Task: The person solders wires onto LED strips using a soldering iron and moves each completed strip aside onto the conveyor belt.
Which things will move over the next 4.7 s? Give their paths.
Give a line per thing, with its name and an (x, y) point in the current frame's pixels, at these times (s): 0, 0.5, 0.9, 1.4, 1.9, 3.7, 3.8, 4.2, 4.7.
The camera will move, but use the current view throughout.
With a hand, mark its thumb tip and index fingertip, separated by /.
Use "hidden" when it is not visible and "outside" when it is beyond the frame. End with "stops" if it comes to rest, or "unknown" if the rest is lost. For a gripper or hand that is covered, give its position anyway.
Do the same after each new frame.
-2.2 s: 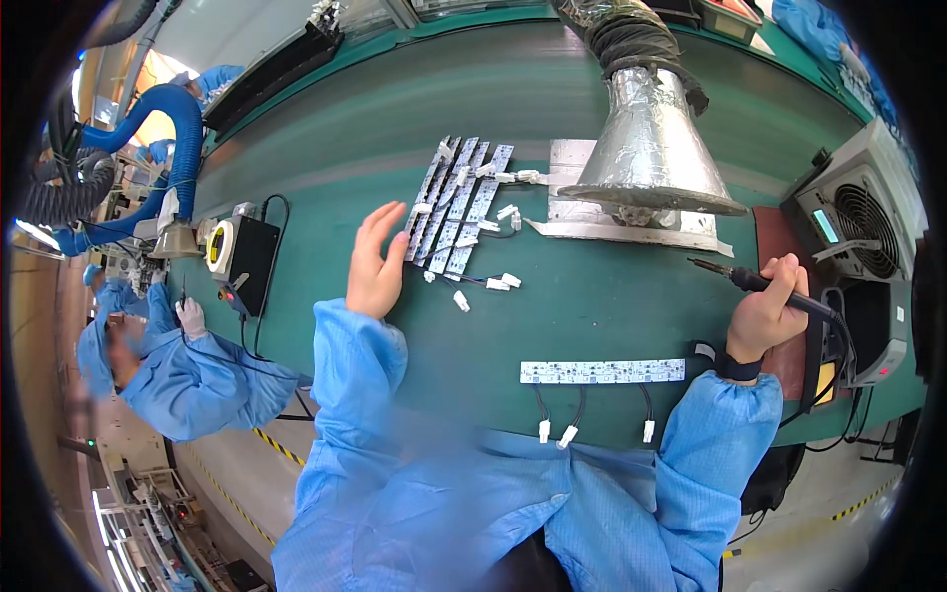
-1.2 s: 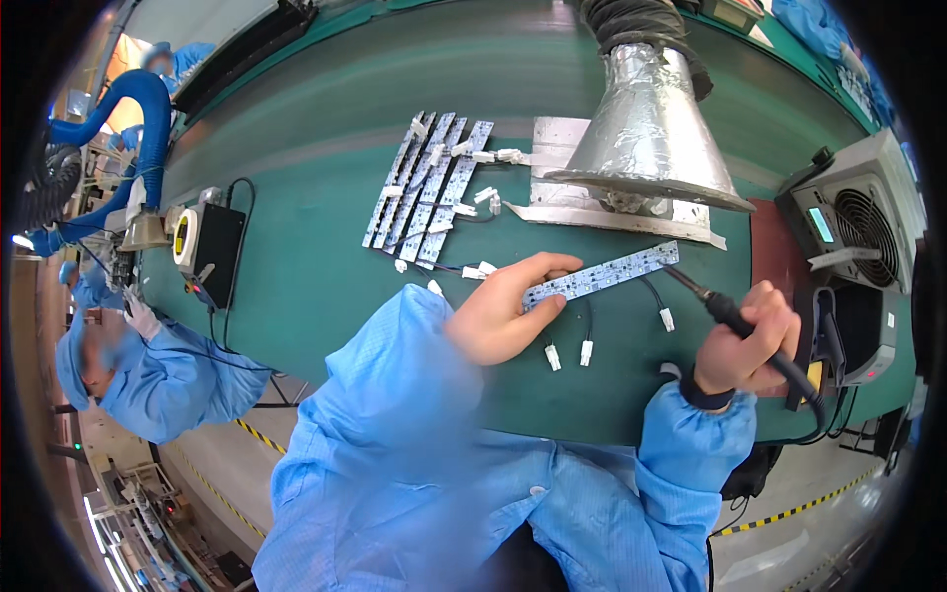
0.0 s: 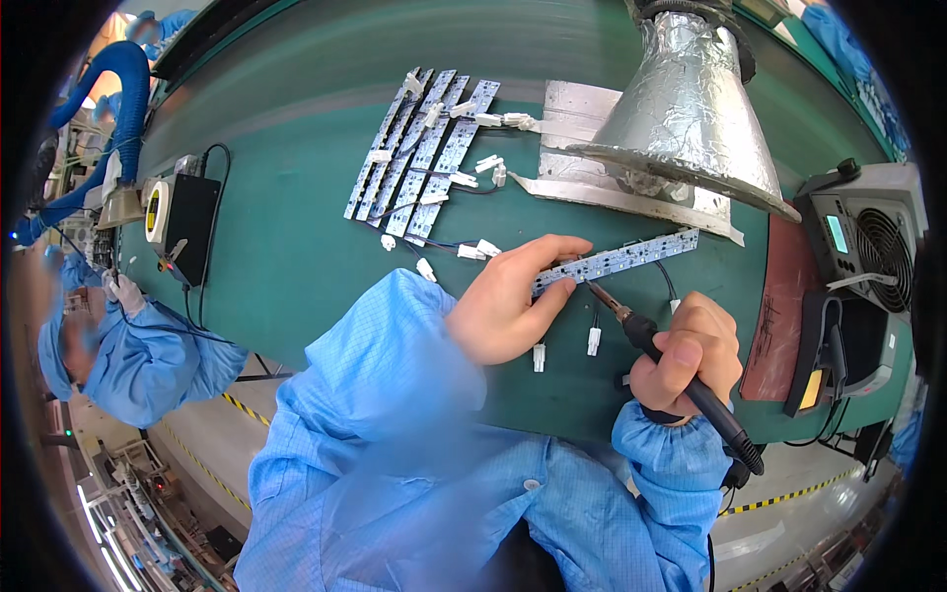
black soldering iron: (658, 349) (735, 325) (718, 318) (714, 314) (759, 304) (757, 294) (758, 295) (767, 297) (779, 287)
LED strip with three wires: (616, 260) (615, 261) (613, 261) (611, 261) (610, 262) (609, 262) (610, 263) (610, 260) (531, 275)
left hand: (566, 281)/(583, 246) (567, 294)/(591, 250) (566, 295)/(589, 253) (565, 294)/(585, 253) (562, 295)/(582, 254) (560, 294)/(581, 255) (560, 294)/(581, 256) (561, 293)/(581, 255) (458, 331)/(459, 279)
right hand: (682, 336)/(678, 341) (777, 314)/(749, 323) (753, 298)/(731, 317) (750, 293)/(729, 320) (806, 288)/(777, 308) (794, 273)/(765, 291) (796, 275)/(766, 292) (807, 279)/(777, 295) (825, 283)/(795, 292)

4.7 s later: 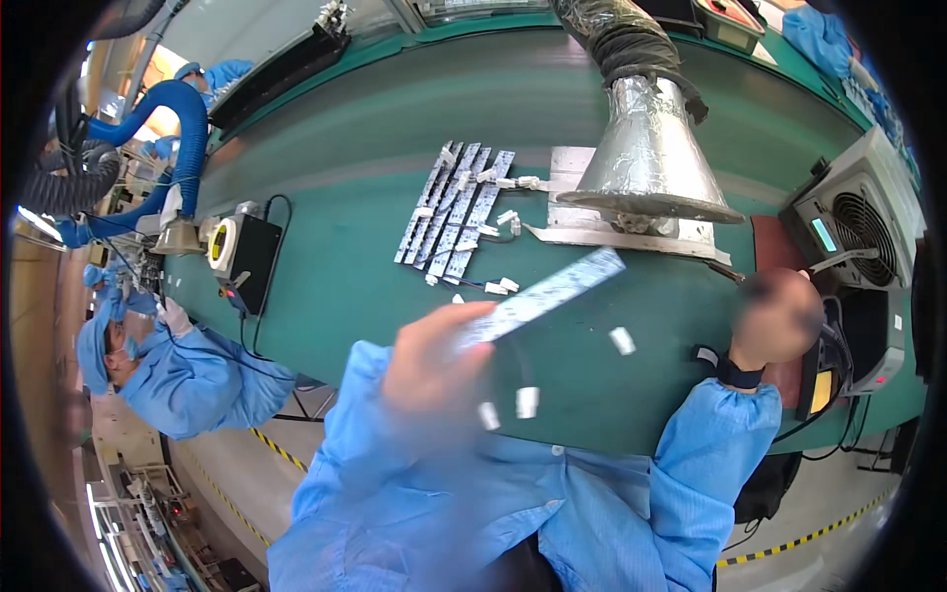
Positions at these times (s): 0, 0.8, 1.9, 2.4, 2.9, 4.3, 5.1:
LED strip with three wires: (539, 299) (410, 205) hidden hidden hidden hidden hidden
bunch of wired LED strips: (454, 210) (454, 210) (492, 75) (415, 86) stops
left hand: (481, 344)/(482, 303) (416, 264)/(398, 211) (501, 95)/(443, 78) (685, 543)/(710, 531) outside outside outside
right hand: (804, 275)/(778, 292) (785, 264)/(762, 283) stops

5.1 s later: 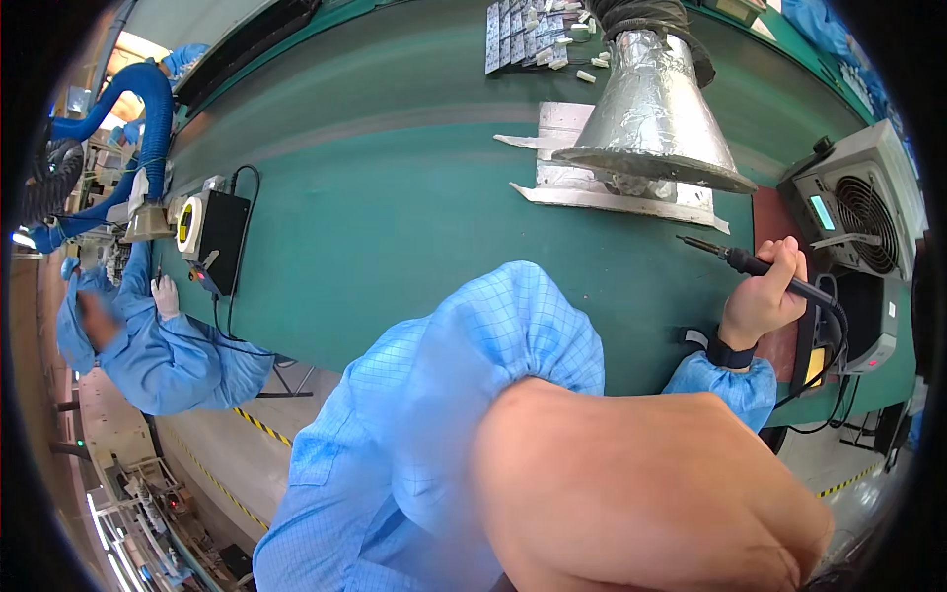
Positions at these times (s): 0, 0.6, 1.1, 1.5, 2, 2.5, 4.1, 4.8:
black soldering iron: (752, 265) (750, 265) (753, 266) (753, 267) (749, 263) (751, 264) hidden (791, 274)
left hand: outside outside outside outside outside outside (726, 548)/(768, 518) (765, 459)/(801, 417)

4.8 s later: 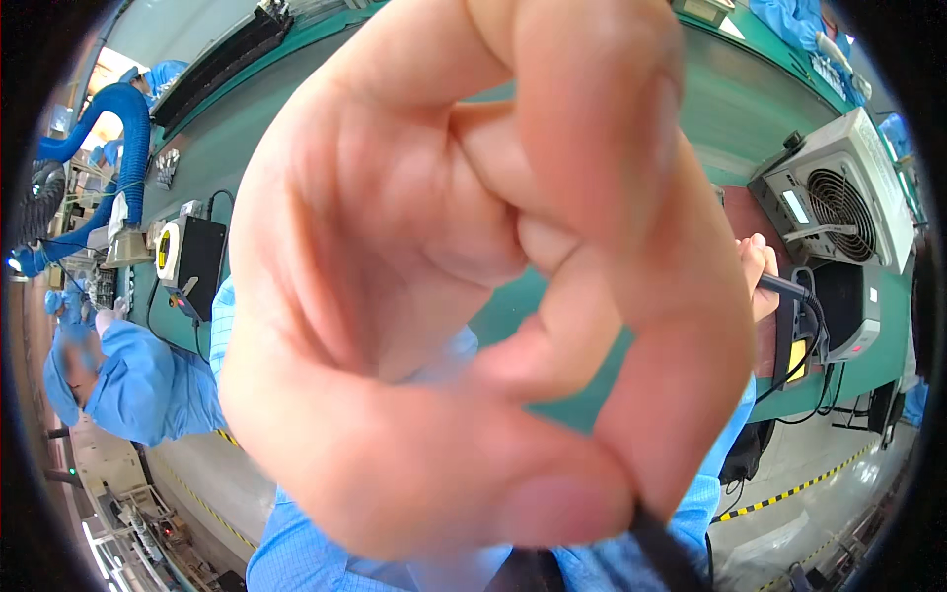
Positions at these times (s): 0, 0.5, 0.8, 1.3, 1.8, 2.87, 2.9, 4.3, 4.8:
black soldering iron: (772, 283) (757, 278) (748, 275) (733, 271) (734, 277) (731, 273) (732, 276) (727, 267) (729, 264)
left hand: (745, 477)/(782, 434) (759, 468)/(788, 412) (761, 454)/(788, 386) (731, 520)/(758, 472) (677, 526)/(679, 512) outside outside outside outside
right hand: (758, 234)/(733, 255) (765, 245)/(741, 267) (771, 252)/(749, 263) (770, 245)/(748, 265) (769, 252)/(749, 269) (770, 245)/(743, 268) (769, 247)/(743, 268) (759, 244)/(739, 262) (760, 239)/(738, 258)

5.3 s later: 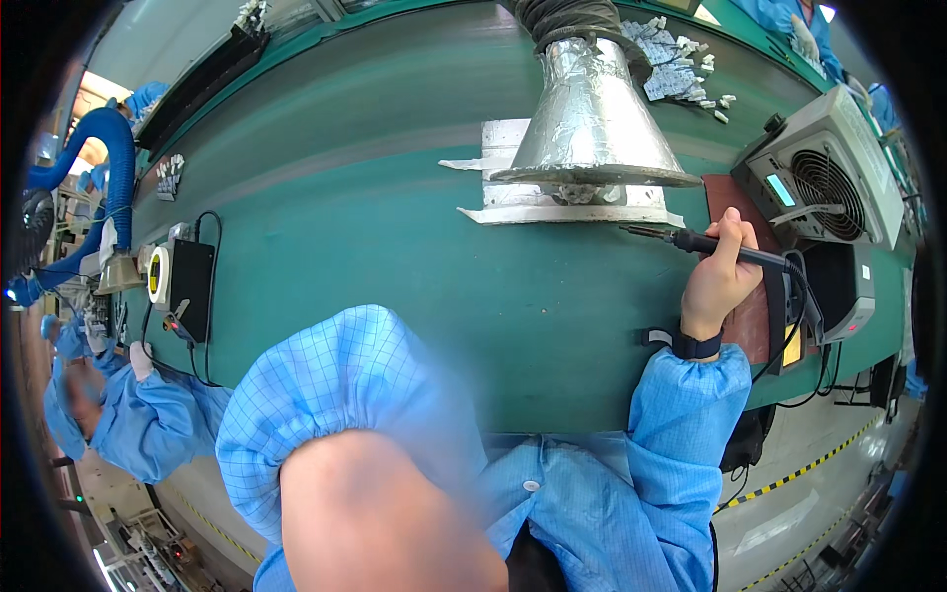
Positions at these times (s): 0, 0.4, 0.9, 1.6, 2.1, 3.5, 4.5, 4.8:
left hand: outside outside outside outside outside outside outside/(436, 588) outside

